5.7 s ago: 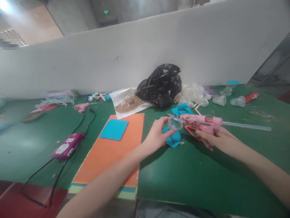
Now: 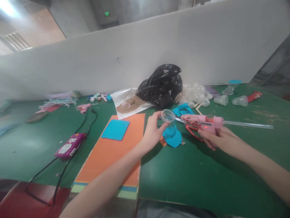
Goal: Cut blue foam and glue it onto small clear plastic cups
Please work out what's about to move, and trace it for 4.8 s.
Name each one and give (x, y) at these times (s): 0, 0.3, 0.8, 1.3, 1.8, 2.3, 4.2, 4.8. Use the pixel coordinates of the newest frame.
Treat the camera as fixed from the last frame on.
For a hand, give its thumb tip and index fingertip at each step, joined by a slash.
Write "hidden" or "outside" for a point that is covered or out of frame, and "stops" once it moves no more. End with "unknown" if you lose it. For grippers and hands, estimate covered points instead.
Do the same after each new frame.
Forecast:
small clear plastic cup: (168, 117) (168, 117) (174, 123) (176, 124) (176, 124) (176, 125) (168, 117) (168, 116)
left hand: (168, 122)/(165, 114) (168, 122)/(165, 114) (176, 129)/(174, 119) (177, 130)/(175, 121) (177, 131)/(174, 121) (177, 131)/(174, 121) (168, 122)/(166, 114) (169, 122)/(166, 114)
right hand: (195, 131)/(205, 144) (196, 127)/(202, 139) (196, 132)/(192, 134) (194, 133)/(199, 140) (195, 132)/(209, 146) (194, 133)/(202, 143) unknown

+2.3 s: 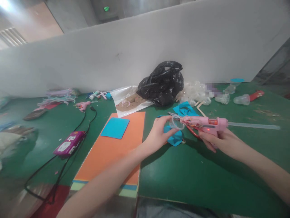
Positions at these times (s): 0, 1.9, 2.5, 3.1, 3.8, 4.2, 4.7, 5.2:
small clear plastic cup: (177, 124) (169, 115) (168, 115) (169, 115) (169, 115) (167, 114) (168, 118) (171, 130)
pink hot glue gun: (209, 125) hidden (207, 126) (208, 126) (208, 126) (209, 124) (220, 116) (218, 116)
left hand: (177, 130)/(175, 119) (169, 121)/(166, 112) (169, 121)/(167, 113) (169, 121)/(167, 113) (169, 121)/(167, 113) (169, 120)/(166, 112) (170, 122)/(168, 113) (174, 135)/(174, 125)

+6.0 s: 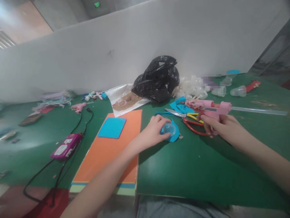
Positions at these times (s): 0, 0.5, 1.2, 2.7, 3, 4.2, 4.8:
small clear plastic cup: (169, 130) (169, 130) (169, 130) (168, 129) (168, 128) (179, 129) (183, 130)
pink hot glue gun: (213, 110) (212, 110) hidden (231, 112) (228, 111) (235, 112) (235, 112)
round blue foam piece: (170, 132) (171, 132) (171, 133) (170, 132) (170, 131) (182, 129) (184, 130)
left hand: (171, 135)/(173, 125) (173, 135)/(173, 124) (172, 131)/(171, 123) (170, 127)/(169, 124) (169, 127)/(169, 124) (181, 138)/(179, 125) (183, 139)/(182, 128)

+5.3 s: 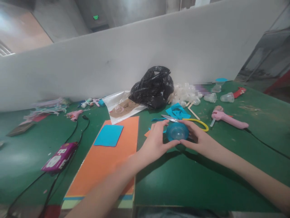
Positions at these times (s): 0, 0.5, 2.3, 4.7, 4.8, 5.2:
small clear plastic cup: (177, 133) (176, 134) (161, 122) (159, 115) stops
round blue foam piece: (178, 131) (176, 132) (162, 122) (160, 113) stops
red and yellow scissors: (188, 122) (188, 122) (185, 125) hidden hidden (191, 134)
left hand: (180, 143)/(170, 122) (181, 143)/(174, 128) (164, 124)/(157, 115) (160, 119)/(155, 117) (160, 119)/(155, 116) (162, 121)/(157, 118)
right hand: (178, 140)/(177, 122) (178, 142)/(176, 122) (186, 128)/(186, 123) unknown

